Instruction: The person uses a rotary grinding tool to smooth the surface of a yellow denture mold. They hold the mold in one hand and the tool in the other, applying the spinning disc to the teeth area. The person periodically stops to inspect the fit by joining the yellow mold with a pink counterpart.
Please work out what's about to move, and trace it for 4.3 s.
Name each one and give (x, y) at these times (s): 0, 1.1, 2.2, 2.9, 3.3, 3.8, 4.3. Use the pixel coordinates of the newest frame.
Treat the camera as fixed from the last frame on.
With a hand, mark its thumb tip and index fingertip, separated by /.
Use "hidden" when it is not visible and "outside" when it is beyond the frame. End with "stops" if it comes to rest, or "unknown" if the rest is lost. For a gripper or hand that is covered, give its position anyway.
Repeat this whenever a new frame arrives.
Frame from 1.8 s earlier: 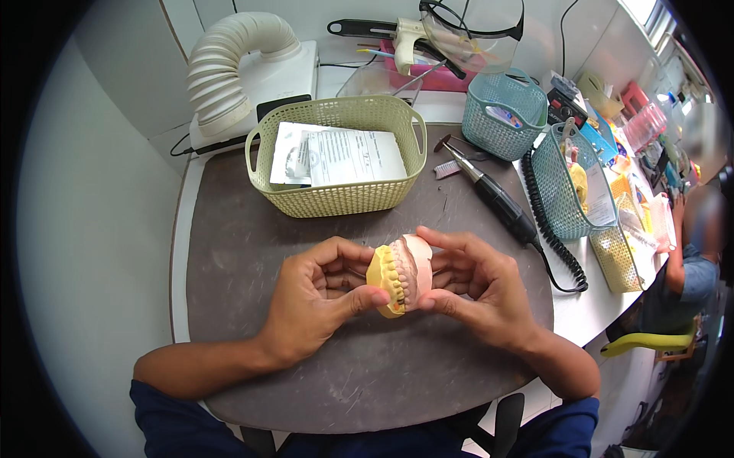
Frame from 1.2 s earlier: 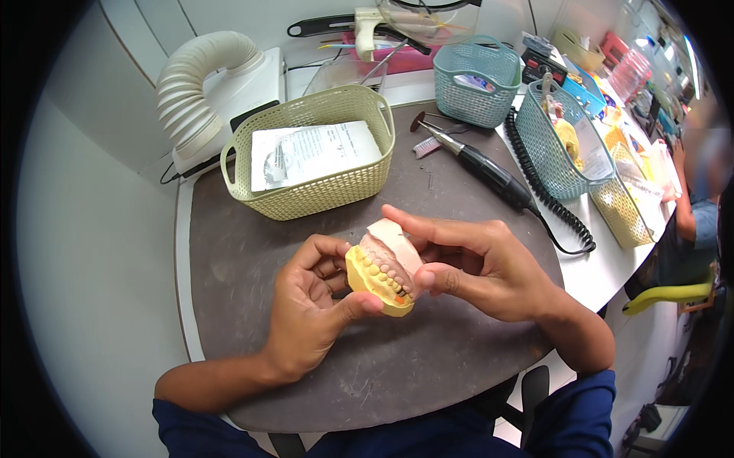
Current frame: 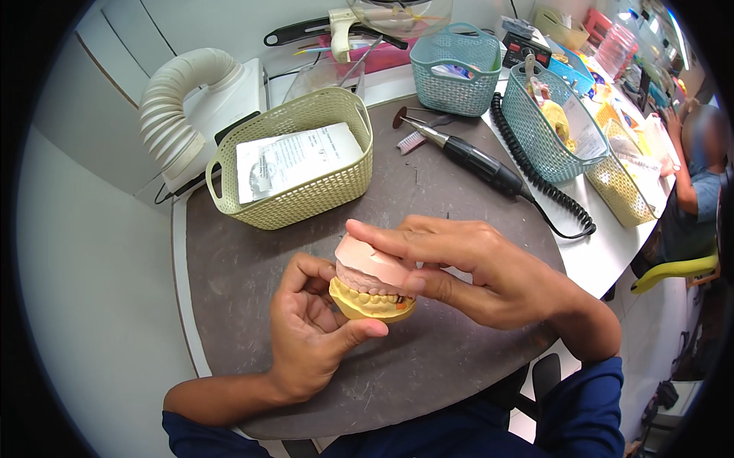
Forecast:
yellow dental mold: (370, 305) (387, 358) (357, 276) (354, 272) (364, 280) (367, 300) (367, 303)
pink dental mold: (370, 264) (415, 404) (415, 194) stops
rotary grinding tool with disc: (473, 159) (473, 159) (464, 150) (485, 167) (469, 244) (478, 268) (480, 272)
left hand: (386, 326)/(341, 274) (366, 368)/(367, 406) (353, 280)/(364, 253) (347, 276)/(354, 252) (373, 301)/(364, 266) (386, 331)/(365, 294) (387, 334)/(370, 303)
right hand: (408, 286)/(358, 224) (424, 373)/(423, 433) (458, 161)/(463, 137) (465, 178)/(472, 162) (418, 275)/(458, 246) (416, 297)/(467, 267) (419, 297)/(464, 269)

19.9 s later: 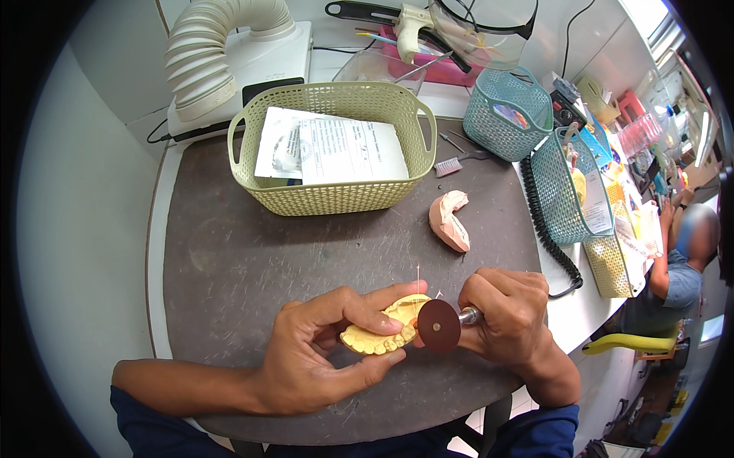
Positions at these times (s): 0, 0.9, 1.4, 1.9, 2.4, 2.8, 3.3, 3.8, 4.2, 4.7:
yellow dental mold: (385, 327) (386, 328) (386, 329) (386, 326) (391, 312) (387, 299) (390, 305) stops
rotary grinding tool with disc: (481, 313) (481, 313) (484, 311) (486, 311) (500, 297) (492, 306) (484, 312) stops
left hand: (397, 363)/(391, 331) (397, 365)/(394, 331) (396, 365)/(392, 334) (396, 360)/(393, 328) (387, 321)/(388, 274) (389, 313)/(392, 251) (393, 323)/(396, 255) (392, 324)/(396, 257) (394, 326)/(398, 260) (393, 327)/(401, 262)

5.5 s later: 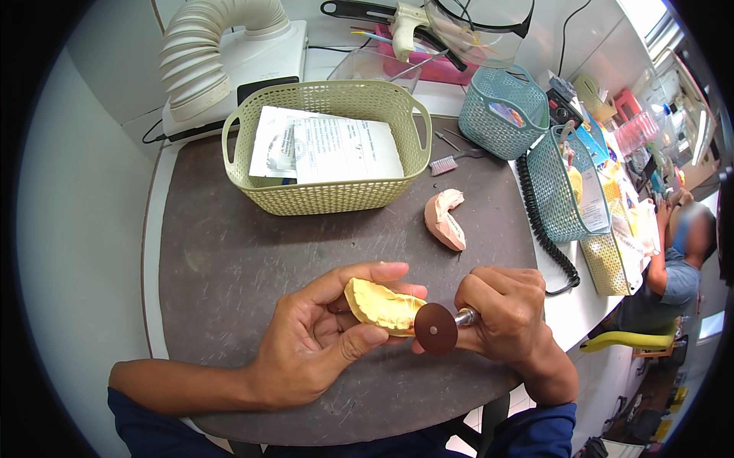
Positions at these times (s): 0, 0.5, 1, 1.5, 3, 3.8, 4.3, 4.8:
left hand: (390, 329)/(397, 262) (386, 333)/(394, 277) (388, 337)/(397, 281) (389, 331)/(398, 273) unknown
right hand: (417, 340)/(474, 310) (419, 336)/(477, 309) (419, 338)/(476, 311) (418, 337)/(475, 310) (419, 337)/(474, 310) (419, 335)/(476, 309) (425, 324)/(477, 304) (424, 324)/(477, 306)

